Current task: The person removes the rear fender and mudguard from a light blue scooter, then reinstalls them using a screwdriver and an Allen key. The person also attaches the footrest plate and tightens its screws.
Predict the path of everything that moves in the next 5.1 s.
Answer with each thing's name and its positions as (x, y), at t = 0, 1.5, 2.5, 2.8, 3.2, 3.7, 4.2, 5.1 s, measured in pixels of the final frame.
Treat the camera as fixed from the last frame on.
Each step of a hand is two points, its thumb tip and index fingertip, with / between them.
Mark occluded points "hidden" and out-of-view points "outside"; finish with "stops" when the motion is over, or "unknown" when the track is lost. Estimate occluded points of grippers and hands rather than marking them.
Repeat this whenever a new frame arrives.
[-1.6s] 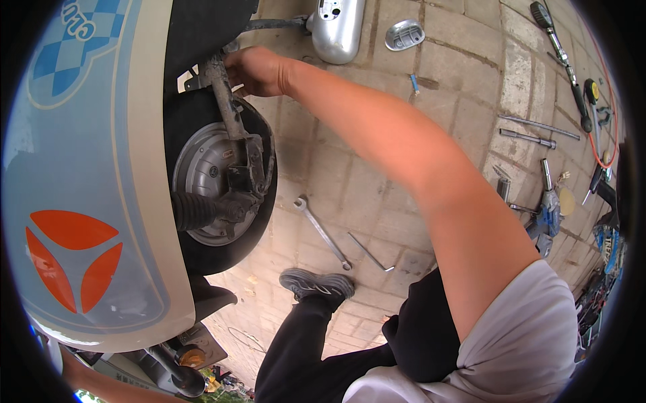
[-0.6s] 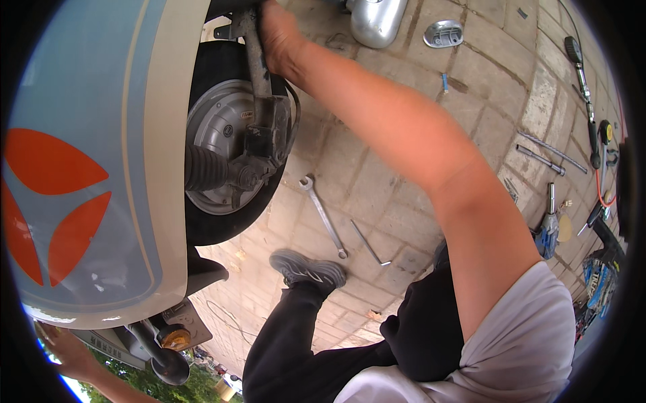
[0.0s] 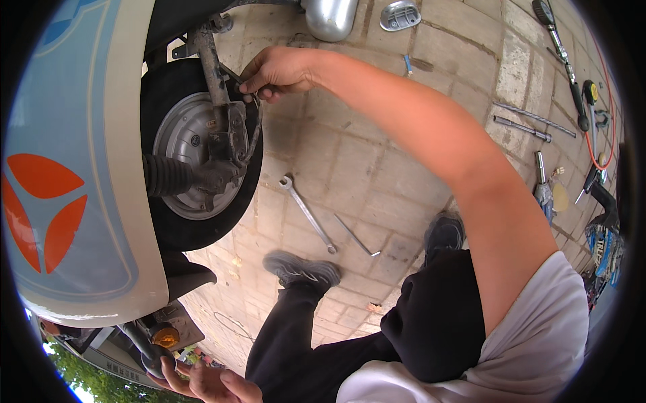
left hand: (223, 378)/(193, 359) (211, 92)/(212, 97) (201, 88)/(211, 91) (199, 82)/(210, 89) (192, 59)/(209, 65) (186, 71)/(199, 65) (193, 66)/(206, 68) (210, 61)/(205, 58)
right hand: (241, 92)/(243, 94) (241, 120)/(236, 114) (244, 128)/(237, 127) (235, 105)/(230, 101) (225, 105)/(218, 98) (235, 101)/(225, 92) (222, 104)/(204, 101) (213, 32)/(200, 37)

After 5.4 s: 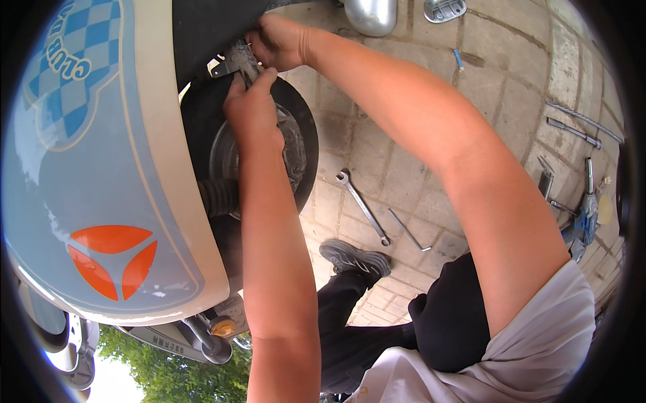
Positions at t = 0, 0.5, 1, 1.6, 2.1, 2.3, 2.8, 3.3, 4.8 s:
left hand: (271, 68)/(256, 60) (268, 72)/(260, 63) (263, 67)/(251, 64) (269, 67)/(263, 67) (265, 64)/(249, 71) (267, 66)/(250, 72) (270, 63)/(264, 62) (265, 59)/(264, 63) (230, 79)/(241, 71)
right hand: (237, 25)/(220, 43) (235, 32)/(231, 52) (258, 69)/(250, 65) (249, 32)/(237, 50) (247, 36)/(260, 55) (250, 30)/(252, 50) (237, 26)/(221, 55) (233, 26)/(220, 47) (229, 76)/(250, 70)

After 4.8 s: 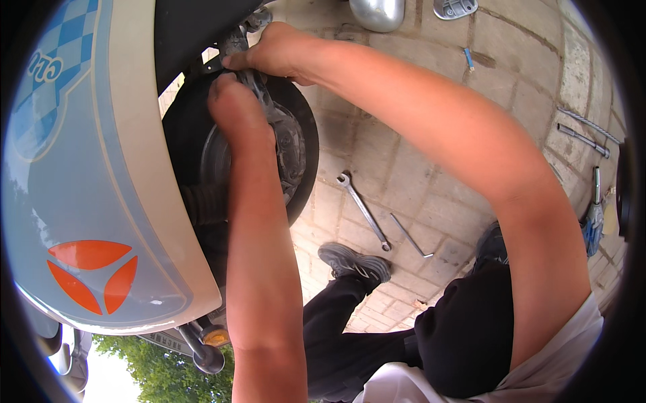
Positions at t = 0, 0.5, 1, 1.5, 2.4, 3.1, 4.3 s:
left hand: (226, 74)/(238, 66) (228, 73)/(249, 67) (229, 64)/(250, 58) (227, 66)/(253, 55) (217, 77)/(240, 74) (396, 190)/(376, 164) (317, 186)/(335, 166)
right hand: (224, 70)/(247, 64) (225, 63)/(235, 68) (222, 63)/(249, 61) (231, 58)/(244, 68) (217, 68)/(225, 73) (257, 52)/(271, 72) (427, 279)/(443, 272)

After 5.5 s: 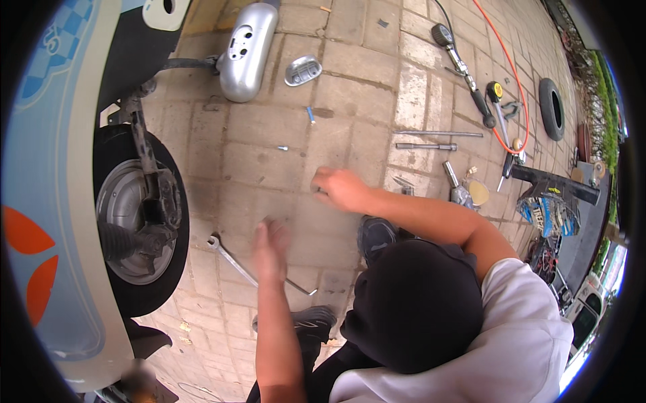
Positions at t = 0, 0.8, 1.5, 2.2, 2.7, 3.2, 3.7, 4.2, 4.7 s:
silver swingarm cover: (247, 50) (253, 46) (262, 67) (252, 193) (241, 197) (241, 197) (241, 197) (247, 186) (256, 191)
green-handled screwdriver: (368, 205) (368, 205) (384, 168) (386, 167) (378, 194) (355, 201) (338, 211) (315, 202) (307, 203)
small screw: hidden hidden hidden (357, 167) (331, 197) (318, 222) (291, 225) (269, 208) (267, 207)
left hand: (257, 225)/(268, 219) (247, 79)/(212, 73) (258, 87)/(243, 91) (234, 226)/(229, 226) (342, 200)/(334, 188) (323, 223)/(318, 206) (292, 229)/(267, 208) (262, 236)/(223, 227) (265, 240)/(242, 230)
right hand: (320, 198)/(320, 189) (371, 170)/(372, 160) (378, 182)/(387, 160) (382, 171)/(387, 153) (373, 203)/(375, 179) (357, 214)/(349, 190) (336, 225)/(329, 199) (312, 219)/(308, 191) (304, 218)/(302, 189)

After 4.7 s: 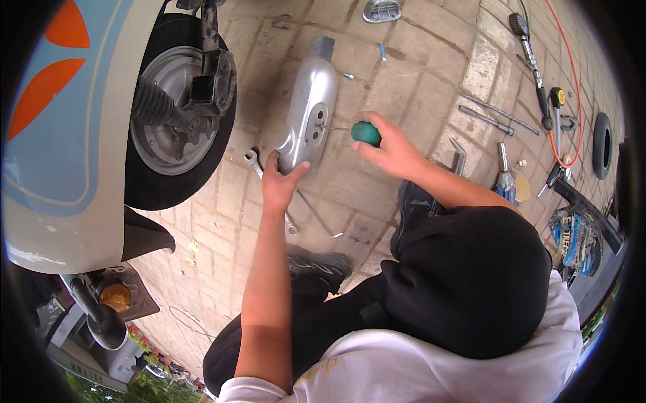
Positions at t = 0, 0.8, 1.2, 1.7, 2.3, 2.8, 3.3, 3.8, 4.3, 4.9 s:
silver swingarm cover: (310, 113) (267, 82) (236, 81) (214, 81) (206, 85) (200, 85) (199, 87) (210, 85) stops
green-handled screwdriver: (362, 132) (355, 93) (330, 66) (300, 79) (298, 85) (292, 92) (292, 84) (294, 82) (292, 79) (295, 90)
small screw: (320, 126) (288, 96) (257, 77) (232, 78) (233, 80) stops
left hand: (307, 165)/(284, 152) (264, 165)/(263, 157) (230, 155)/(235, 144) (190, 150)/(199, 146) (184, 157)/(186, 147) (176, 160)/(176, 144) (175, 159)/(176, 149) (244, 126)/(250, 119) (249, 78)/(266, 68) (240, 81)/(250, 75)
right hand: (356, 146)/(360, 118) (353, 110)/(347, 82) (326, 83)/(318, 57) (292, 103)/(291, 68) (285, 112)/(281, 66) (285, 120)/(279, 71) (291, 71)/(295, 72) (298, 53)/(279, 86) (298, 99)/(299, 77) (300, 103)/(306, 53)

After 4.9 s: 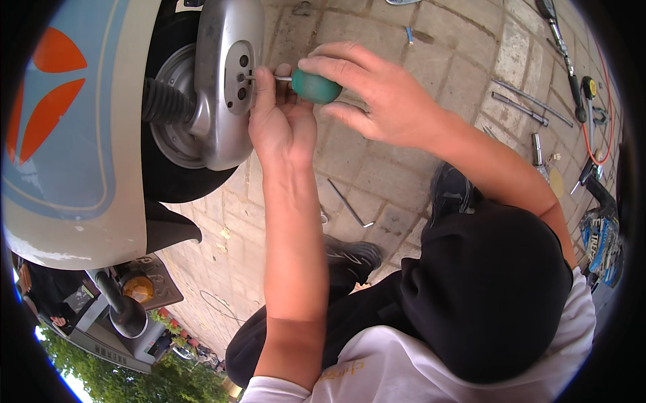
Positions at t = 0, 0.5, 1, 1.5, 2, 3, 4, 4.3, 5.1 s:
left hand: (258, 72)/(269, 66) (252, 87)/(281, 73) (199, 146)/(230, 97) (196, 140)/(237, 84) (253, 71)/(268, 63) (199, 153)/(236, 103) (201, 153)/(237, 105) (203, 154)/(241, 103) (202, 161)/(253, 100)
right hand: (317, 94)/(321, 40) (314, 73)/(324, 72) (310, 78)/(314, 49) (315, 62)/(315, 76) (316, 90)/(320, 51) (312, 74)/(313, 80) (315, 67)/(314, 69) (307, 72)/(309, 69) (302, 100)/(305, 69)

